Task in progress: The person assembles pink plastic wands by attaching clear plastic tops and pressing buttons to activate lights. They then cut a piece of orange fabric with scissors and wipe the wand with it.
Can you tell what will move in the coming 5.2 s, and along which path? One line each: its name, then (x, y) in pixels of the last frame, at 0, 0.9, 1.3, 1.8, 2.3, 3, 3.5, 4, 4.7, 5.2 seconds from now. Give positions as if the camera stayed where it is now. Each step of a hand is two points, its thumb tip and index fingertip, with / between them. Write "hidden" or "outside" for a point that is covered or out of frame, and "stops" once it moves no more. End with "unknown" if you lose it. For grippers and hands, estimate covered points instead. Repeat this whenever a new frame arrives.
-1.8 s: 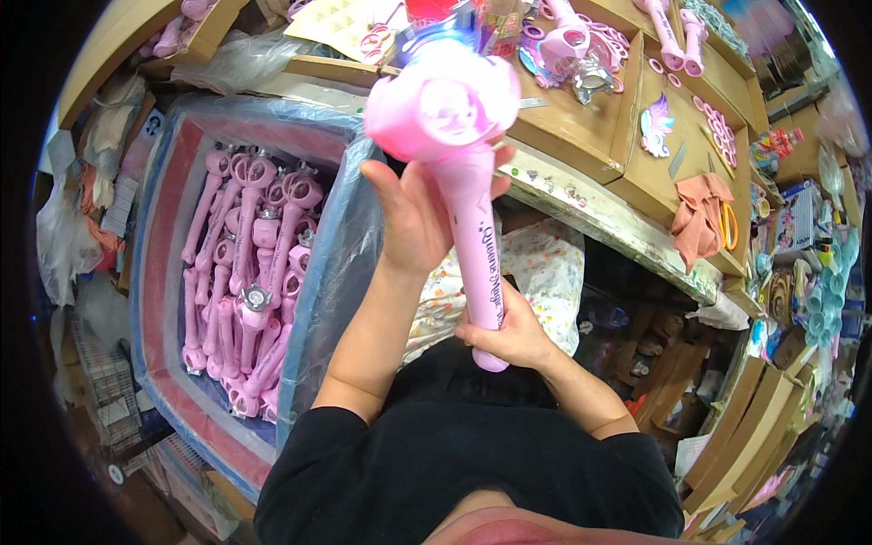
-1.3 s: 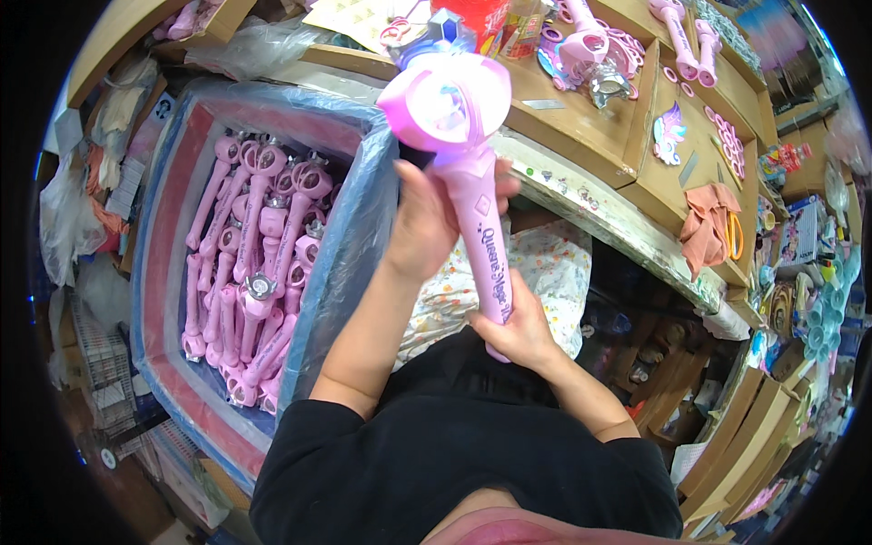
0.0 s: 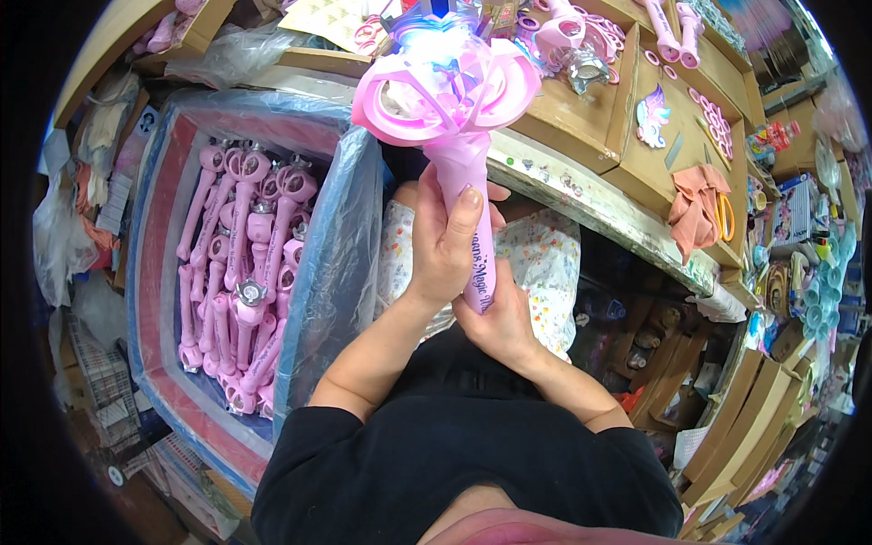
pink toy wand with silver crown: (459, 153) (460, 157) (456, 156) (459, 162) (461, 165) (461, 164) (427, 206) (619, 218) (584, 192) (461, 187)
left hand: (476, 192)/(464, 155) (479, 200)/(461, 153) (478, 203)/(459, 157) (480, 206)/(456, 158) (483, 208)/(456, 159) (481, 212)/(451, 161) (491, 268)/(477, 209) (593, 292)/(529, 163) (568, 261)/(499, 155) (347, 133)/(433, 95)
right hand: (456, 294)/(479, 263) (455, 294)/(479, 261) (455, 295)/(478, 262) (454, 297)/(479, 262) (456, 298)/(479, 263) (454, 299)/(477, 264) (452, 313)/(466, 276) (487, 317)/(495, 287) (485, 313)/(495, 282) (451, 320)/(459, 285)

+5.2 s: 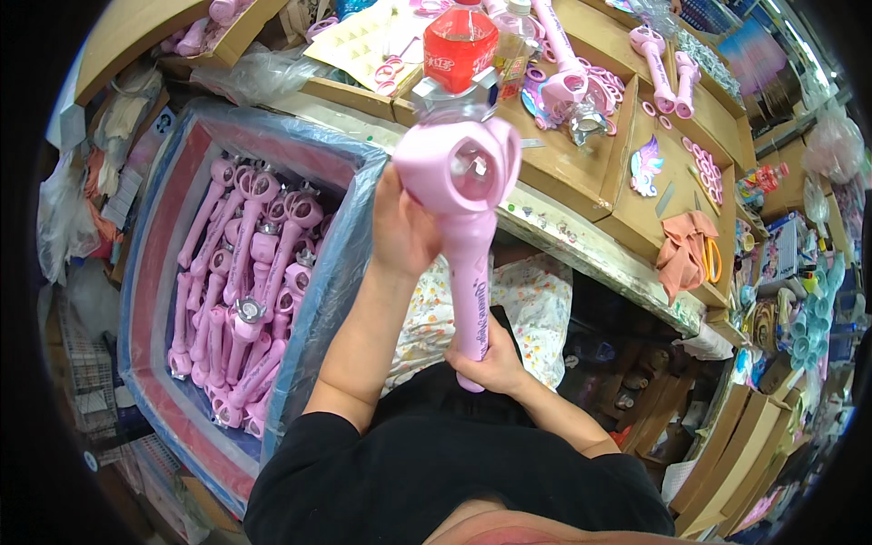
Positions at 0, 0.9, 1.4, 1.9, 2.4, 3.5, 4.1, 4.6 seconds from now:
pink toy wand with silver crown: (466, 229) (457, 211) (459, 237) (313, 221) (308, 232) (321, 214) (320, 211) (307, 223)
left hand: (371, 171)/(447, 141) (497, 256)/(472, 211) (489, 267)/(469, 224) (316, 198)/(319, 199) (293, 207)/(301, 209) (318, 189)/(320, 193) (312, 185)/(309, 186) (299, 196)/(303, 196)
right hand: (448, 352)/(456, 320) (616, 198)/(624, 183) (632, 174)/(646, 160) (587, 135)/(592, 120) (471, 139)/(477, 122) (475, 156)/(480, 129) (411, 305)/(411, 266) (415, 287)/(426, 236)

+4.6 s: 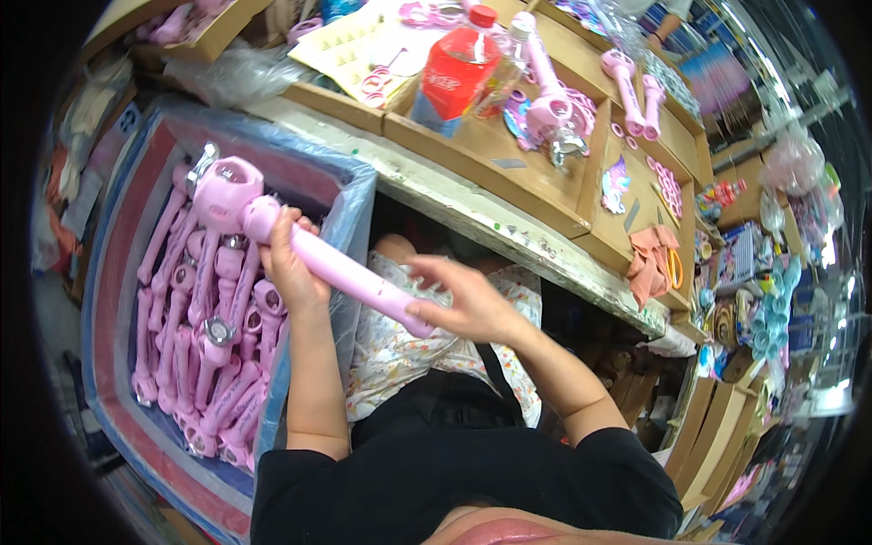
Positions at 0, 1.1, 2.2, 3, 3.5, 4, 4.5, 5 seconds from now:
pink toy wand with silver crown: (293, 241) (276, 227) (262, 149) (250, 171) (297, 182) (304, 242) (291, 249) (291, 241)
iced tea bottle with red label: hidden outside outside (736, 523) (828, 413) (699, 66) (599, 56) (636, 85)
left hand: (282, 212)/(284, 212) (251, 187)/(259, 188) (314, 113)/(310, 118) (244, 142)/(239, 143) (284, 142)/(283, 144) (308, 214)/(298, 207) (303, 242)/(294, 234) (289, 211)/(293, 211)
right hand: (411, 307)/(416, 255) (403, 91)/(474, 39) outside unknown

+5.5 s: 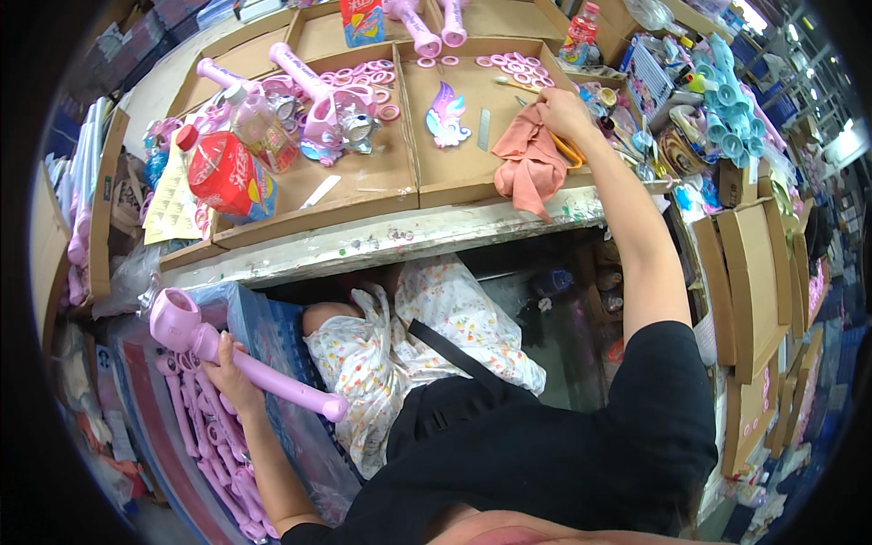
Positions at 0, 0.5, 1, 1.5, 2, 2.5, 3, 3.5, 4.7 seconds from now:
pink toy wand with silver crown: (234, 361) (302, 342) (323, 320) (307, 316) (309, 315) (290, 308) (260, 336) (262, 336) (365, 338)
orange cloth: (530, 159) (531, 160) (538, 157) (546, 143) (541, 150) (519, 162) stops
left hand: (223, 335)/(216, 335) (312, 327)/(301, 313) (343, 315)/(317, 291) (325, 311)/(281, 289) (330, 311)/(279, 289) (235, 323)/(251, 282) (197, 355)/(221, 305) (199, 380)/(223, 310) (379, 364)/(336, 328)
right hand: (540, 105)/(539, 102) (545, 119)/(538, 111) (545, 114)/(542, 108) (564, 80)/(560, 80) (556, 85)/(556, 78) (380, 365)/(362, 320) (389, 375)/(365, 340) (396, 371)/(371, 334) (414, 351)/(404, 336)

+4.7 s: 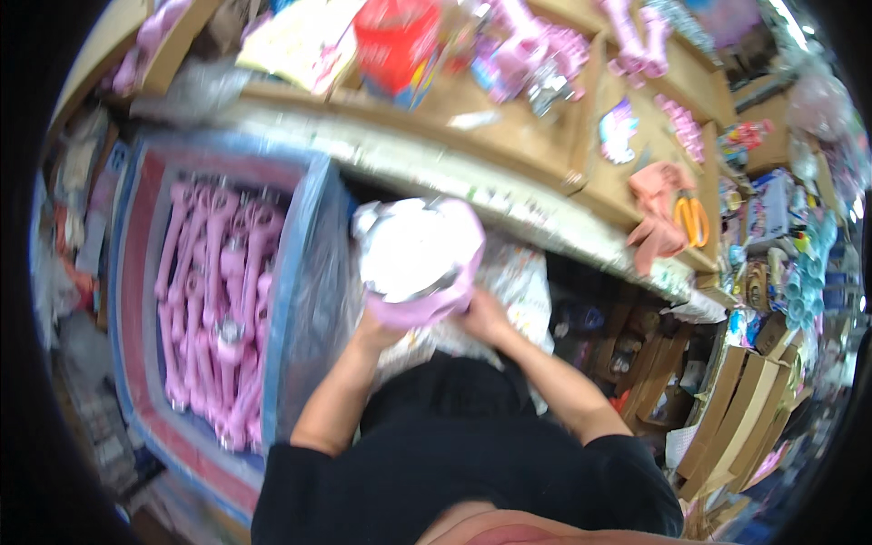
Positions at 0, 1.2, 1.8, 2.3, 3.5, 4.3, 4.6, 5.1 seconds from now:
pink toy wand with silver crown: (422, 279) (395, 276) (358, 269) (420, 250) (382, 283) (401, 264) (414, 268) (400, 244)
orange cloth: (658, 211) (658, 211) (658, 211) (644, 197) (676, 213) (672, 218) stops
left hand: (434, 317)/(414, 260) (331, 332)/(414, 249) (279, 296)/(353, 212) (355, 230)/(428, 194) (310, 297)/(372, 229) (348, 288)/(401, 235) (383, 295)/(407, 247) (367, 267)/(416, 228)
right hand: (452, 314)/(451, 295) (443, 342)/(440, 317) (451, 336)/(456, 300) (636, 194)/(639, 198) (704, 178)/(698, 173) (679, 191)/(678, 183) (687, 192)/(679, 181) (679, 186)/(673, 182)

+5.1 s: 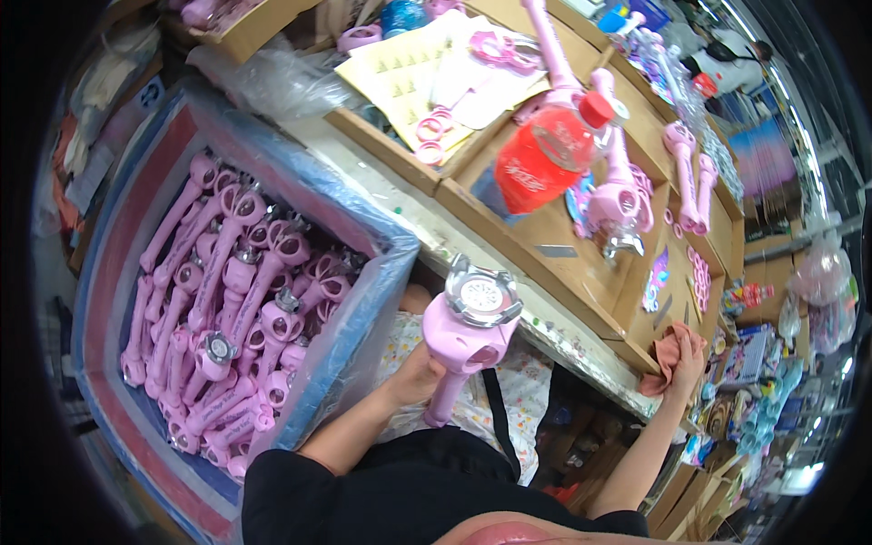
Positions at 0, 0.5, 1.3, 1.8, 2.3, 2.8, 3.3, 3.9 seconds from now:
pink toy wand with silver crown: (461, 347) (454, 352) (307, 311) (262, 260) (282, 260) (282, 277) (328, 286) (325, 275)
orange cloth: (666, 360) (662, 358) (653, 340) (671, 334) (669, 335) (660, 332) (655, 341) (661, 335)
left hand: (434, 370)/(469, 329) (422, 370)/(458, 333) (230, 273)/(303, 245) (237, 208)/(282, 202) (290, 200)/(325, 197) (258, 246)/(278, 219) (266, 246)/(305, 236) (314, 250)/(321, 258)
right hand: (684, 335)/(680, 329) (679, 333)/(679, 328) (665, 329)/(670, 325) (661, 324)/(663, 328) (660, 323)/(663, 326) (662, 326)/(659, 329) (665, 327)/(665, 320) (670, 324)/(680, 314)

